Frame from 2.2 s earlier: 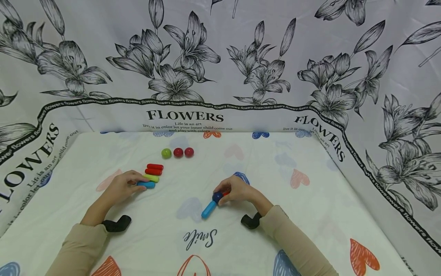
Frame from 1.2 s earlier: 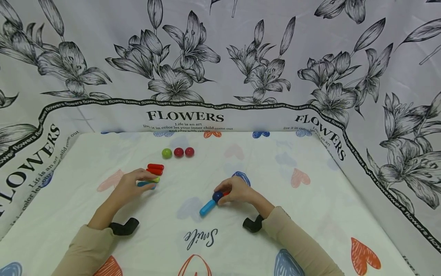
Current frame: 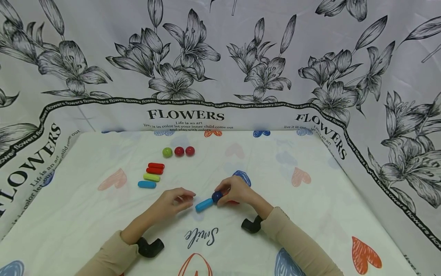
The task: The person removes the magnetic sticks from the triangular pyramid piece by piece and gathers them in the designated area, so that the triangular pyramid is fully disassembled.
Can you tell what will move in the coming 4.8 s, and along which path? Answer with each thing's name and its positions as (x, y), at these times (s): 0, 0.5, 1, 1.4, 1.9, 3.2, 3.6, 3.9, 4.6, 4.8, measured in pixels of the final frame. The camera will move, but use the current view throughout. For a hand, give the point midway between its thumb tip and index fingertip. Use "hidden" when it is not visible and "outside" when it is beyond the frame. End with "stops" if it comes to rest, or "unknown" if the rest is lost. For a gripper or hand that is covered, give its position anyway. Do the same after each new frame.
light blue magnetic stick: (204, 205) (204, 204) (205, 203) (204, 205) (193, 201) (162, 191) (155, 191) (150, 190) (143, 189) (144, 188)
left hand: (188, 203) (197, 208) (199, 207) (198, 207) (187, 204) (156, 194) (149, 193) (144, 193) (136, 192) (137, 191)

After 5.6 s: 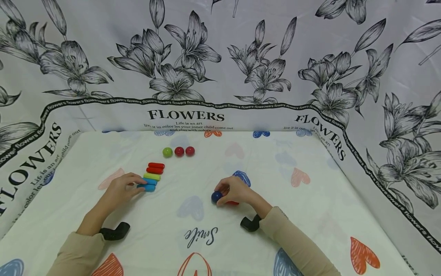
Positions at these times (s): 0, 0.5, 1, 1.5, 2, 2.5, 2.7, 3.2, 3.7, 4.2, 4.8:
dark blue magnetic ball: (216, 197) (215, 197) (214, 196) (213, 194) (211, 193) (211, 193) (212, 193) (211, 193) (222, 170) (214, 162) (212, 151)
red magnetic stick: (232, 202) (229, 204) (227, 206) (222, 208) (215, 210) (212, 211) (212, 211) (212, 212) (213, 215) stops
left hand: (139, 189) (150, 192) (172, 203) (193, 212) (205, 210) (208, 209) (208, 210) (208, 210) (210, 214) stops
right hand: (211, 199) (209, 200) (209, 198) (208, 195) (206, 194) (207, 194) (207, 194) (206, 195) (217, 171) (209, 162) (206, 151)

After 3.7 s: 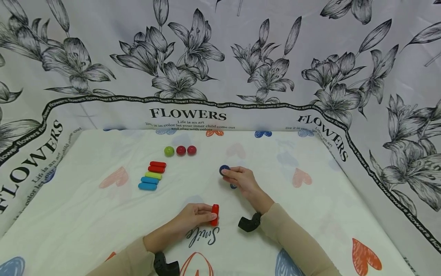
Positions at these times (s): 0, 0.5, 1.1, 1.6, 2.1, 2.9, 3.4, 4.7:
dark blue magnetic ball: (225, 170) (216, 161) (214, 151) (208, 149) stops
red magnetic stick: (215, 215) (215, 215) (215, 215) (215, 215) (215, 214) (215, 214) (215, 215) (189, 207)
left hand: (212, 214) (212, 214) (212, 214) (212, 214) (212, 214) (212, 213) (212, 214) (187, 208)
right hand: (219, 171) (212, 161) (208, 151) (203, 149) (202, 149) (204, 149) (205, 152) (211, 169)

